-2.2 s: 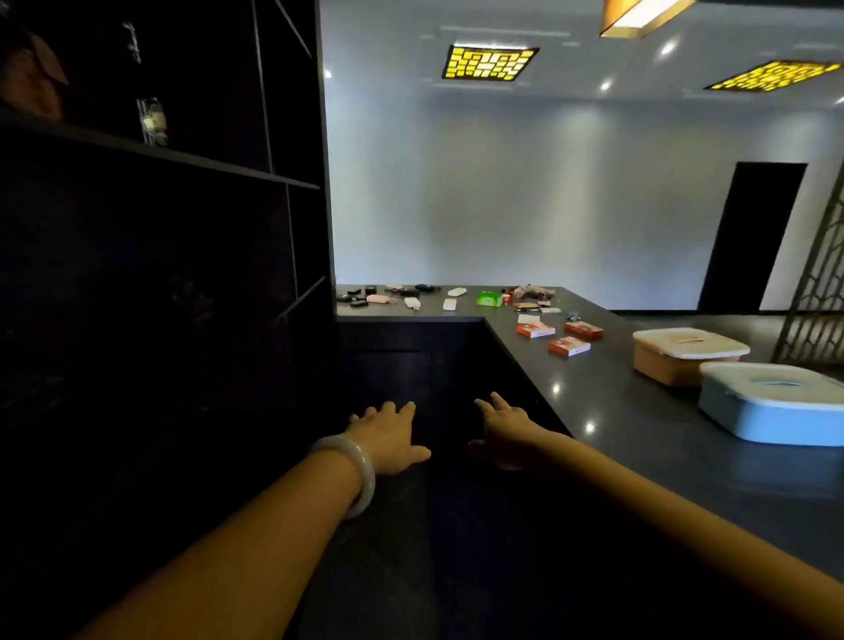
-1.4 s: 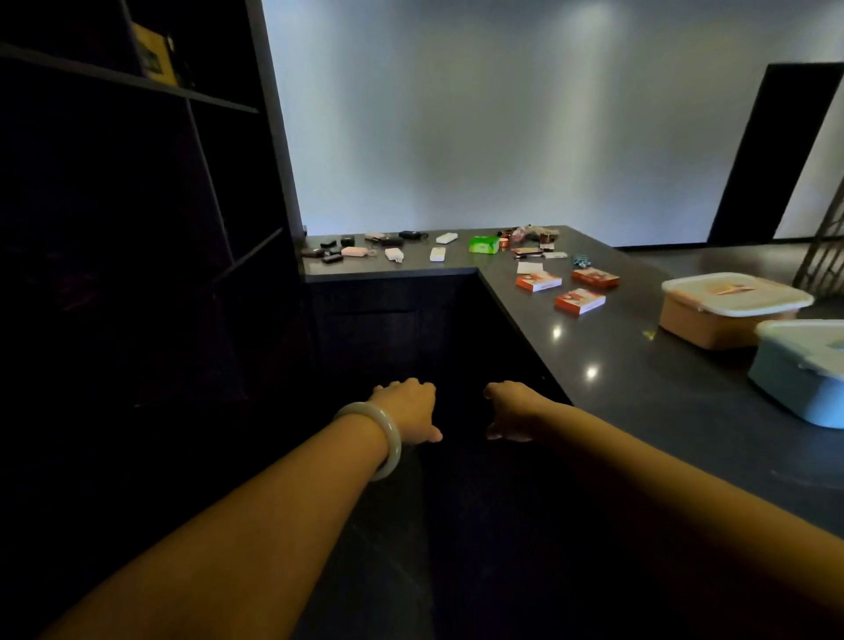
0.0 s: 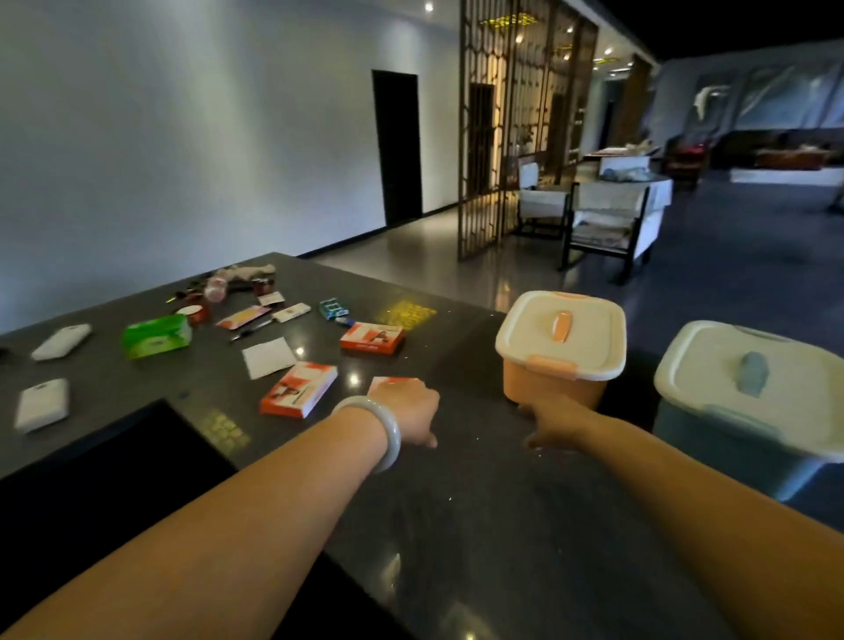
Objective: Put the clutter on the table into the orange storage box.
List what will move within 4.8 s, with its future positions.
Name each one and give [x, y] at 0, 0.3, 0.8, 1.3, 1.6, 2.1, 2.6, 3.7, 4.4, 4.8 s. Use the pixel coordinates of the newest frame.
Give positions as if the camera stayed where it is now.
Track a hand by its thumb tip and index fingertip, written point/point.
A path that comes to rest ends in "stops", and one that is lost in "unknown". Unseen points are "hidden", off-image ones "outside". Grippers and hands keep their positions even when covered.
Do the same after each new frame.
orange storage box: [554, 380] [554, 380] [554, 380] [543, 421] [521, 473] [479, 561] [426, 590] [409, 587] stops
cream lid with orange handle: [562, 331] [562, 331] [562, 331] [558, 347] [544, 388] [510, 458] [475, 477] [481, 482] stops
left hand: [436, 441]/[427, 411] [490, 364]/[487, 342] [534, 319]/[525, 300] [517, 329]/[506, 311] [494, 359]/[489, 337] [454, 415]/[455, 380] [434, 463]/[449, 414] [441, 483]/[462, 442] [469, 439]/[487, 404] [481, 430]/[490, 393]
right hand: [521, 447]/[518, 411] [551, 365]/[560, 347] [593, 339]/[623, 324] [616, 355]/[628, 337] [610, 403]/[622, 382] [583, 487]/[607, 455] [515, 520]/[542, 493] [404, 603]/[416, 589] [496, 480]/[512, 461] [522, 408]/[544, 389]

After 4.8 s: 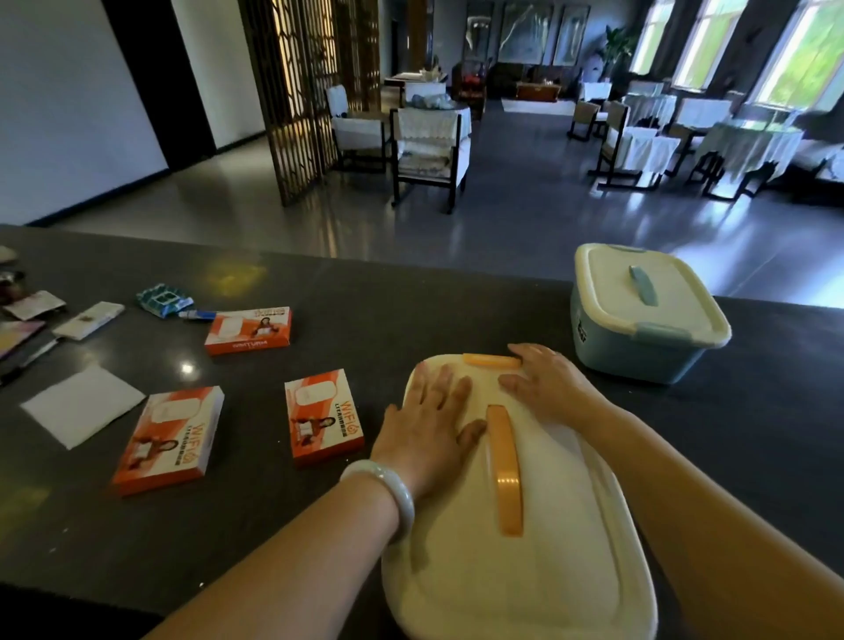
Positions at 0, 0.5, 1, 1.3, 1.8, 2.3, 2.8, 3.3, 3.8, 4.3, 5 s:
cream lid with orange handle: [508, 482] [508, 482] [508, 482] [508, 482] [505, 478] [528, 449] [749, 465] [709, 539] [703, 540] [678, 509] [678, 509]
left hand: [484, 422]/[468, 373] [481, 421]/[469, 372] [483, 421]/[469, 373] [482, 420]/[467, 369] [428, 470]/[394, 415] [462, 443]/[412, 384] [719, 452]/[649, 384] [682, 541]/[624, 479] [693, 547]/[643, 489] [650, 462]/[634, 427] [283, 454]/[283, 418]
right hand: [500, 377]/[507, 348] [499, 361]/[499, 362] [512, 378]/[531, 342] [559, 474]/[607, 432] [573, 497]/[612, 463] [605, 469]/[637, 432] outside [812, 575]/[836, 546] [818, 563]/outside [667, 449]/[664, 409] [344, 426]/[350, 383]

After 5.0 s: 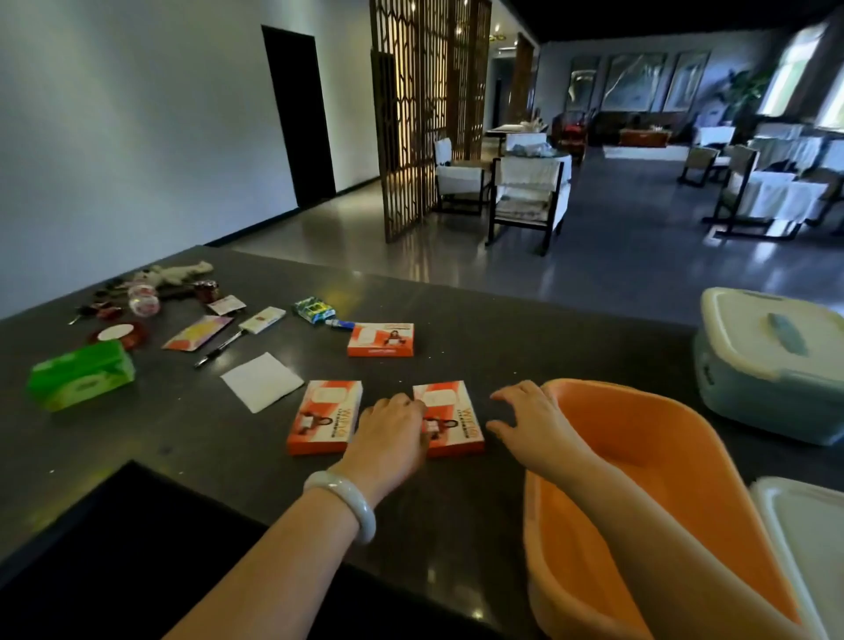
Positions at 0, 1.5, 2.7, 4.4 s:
white folded paper: [261, 381] [261, 381] [267, 404] [621, 479]
orange and white WiFi carton: [326, 416] [326, 416] [331, 409] [626, 384]
left hand: [434, 436]/[432, 408] [263, 407]/[263, 380] [232, 385]/[231, 371] [562, 440]/[573, 447]
right hand: [486, 421]/[489, 387] [320, 402]/[351, 378] [289, 421]/[340, 376] [623, 414]/[665, 343]

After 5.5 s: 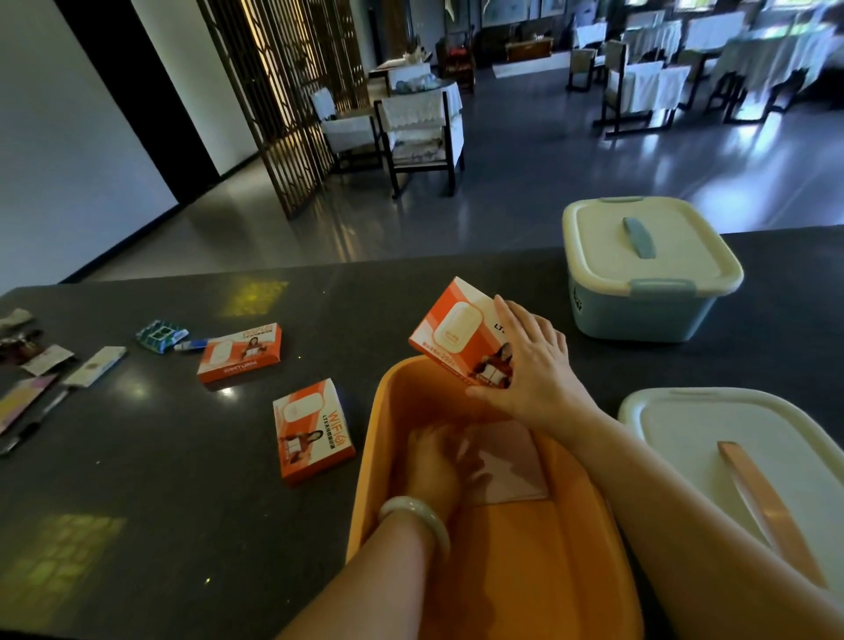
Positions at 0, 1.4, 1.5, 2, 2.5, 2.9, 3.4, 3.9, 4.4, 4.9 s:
white folded paper: [501, 463] [457, 495] [457, 495] [457, 495] [457, 495] [457, 495] [457, 495] hidden hidden hidden
orange and white WiFi carton: [472, 338] [470, 333] [468, 335] [471, 439] [474, 449] [472, 450] [471, 451] [485, 446] stops
orange and white WiFi carton: [313, 429] [313, 429] [313, 429] [313, 429] [313, 429] [313, 429] [313, 429] [313, 429] [317, 426] [332, 431]
left hand: [468, 435]/[465, 417] [416, 411]/[429, 380] [413, 420]/[410, 375] [409, 421]/[381, 360] [397, 423]/[376, 359] [394, 425]/[373, 359] [394, 423]/[374, 358] [403, 417]/[377, 359] [283, 413]/[285, 396] [251, 434]/[238, 398]
right hand: [462, 383]/[499, 290] [463, 377]/[501, 283] [461, 380]/[498, 284] [485, 474]/[466, 385] [496, 479]/[462, 403] [499, 487]/[471, 406] [498, 492]/[471, 403] [473, 442]/[457, 379] [342, 378]/[342, 342] [290, 423]/[356, 382]

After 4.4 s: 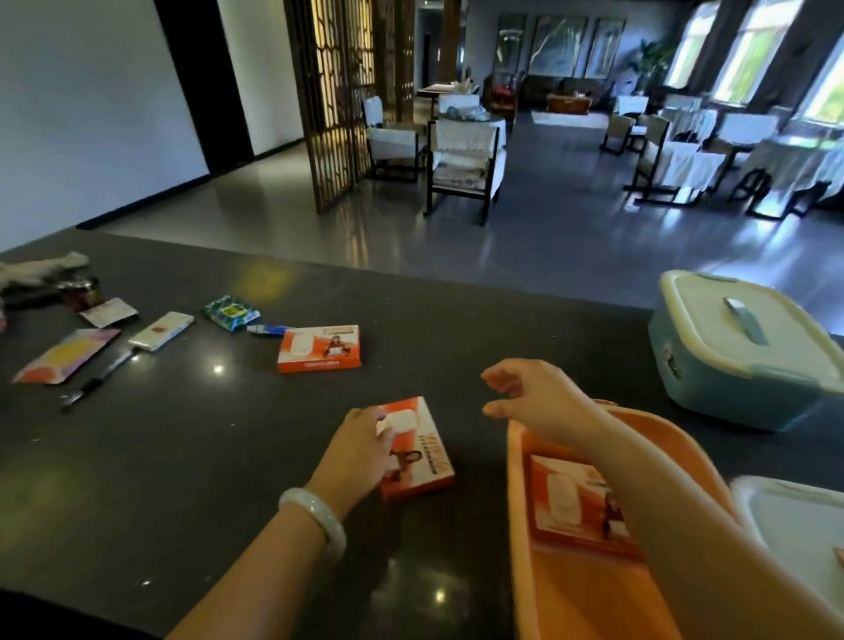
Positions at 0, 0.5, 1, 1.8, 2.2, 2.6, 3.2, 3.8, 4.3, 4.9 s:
orange and white WiFi carton: [411, 446] [405, 448] [389, 410] [391, 399] [383, 393] [463, 326] [701, 405] [696, 401] stops
orange and white WiFi carton: [319, 348] [319, 348] [319, 348] [326, 349] [308, 357] [341, 334] [603, 443] [616, 493] [605, 501] [609, 501]
left hand: [394, 428]/[391, 409] [334, 438]/[320, 398] [338, 434]/[321, 391] [327, 372]/[325, 325] [315, 382]/[297, 331] [354, 365]/[326, 304] [607, 499]/[586, 387] [605, 509]/[603, 436] [583, 526]/[593, 447] [588, 522]/[593, 447]
right hand: [481, 408]/[477, 370] [384, 437]/[448, 407] [355, 411]/[411, 376] [369, 408]/[406, 359] [363, 413]/[407, 353] [442, 355]/[501, 287] [678, 429]/[723, 386] [666, 422]/[720, 384] stops

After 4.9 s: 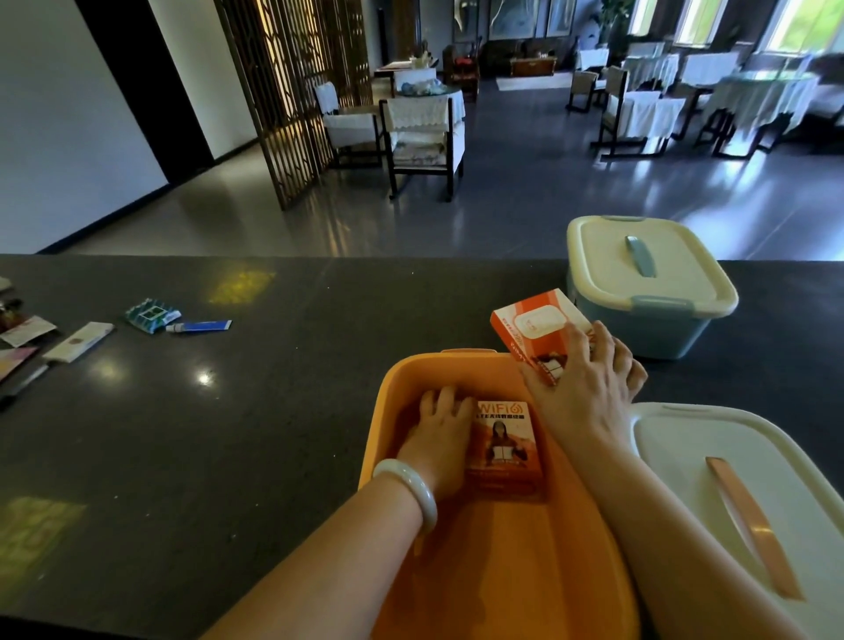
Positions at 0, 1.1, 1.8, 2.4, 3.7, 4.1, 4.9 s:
orange and white WiFi carton: [549, 340] [471, 388] [470, 427] [467, 425] [468, 426] [467, 434] hidden
orange and white WiFi carton: [488, 443] [466, 464] [466, 464] [466, 464] [466, 464] [466, 464] hidden
left hand: [472, 465]/[477, 395] [420, 375]/[420, 366] [386, 377]/[385, 375] [384, 378]/[379, 375] [389, 376]/[398, 386] [329, 400]/[319, 392] [78, 426]/[66, 401]
right hand: [522, 362]/[571, 320] [471, 429]/[482, 341] [476, 458]/[457, 380] [457, 462]/[451, 380] [447, 421]/[449, 367] [375, 392]/[373, 361] [124, 409]/[123, 373]

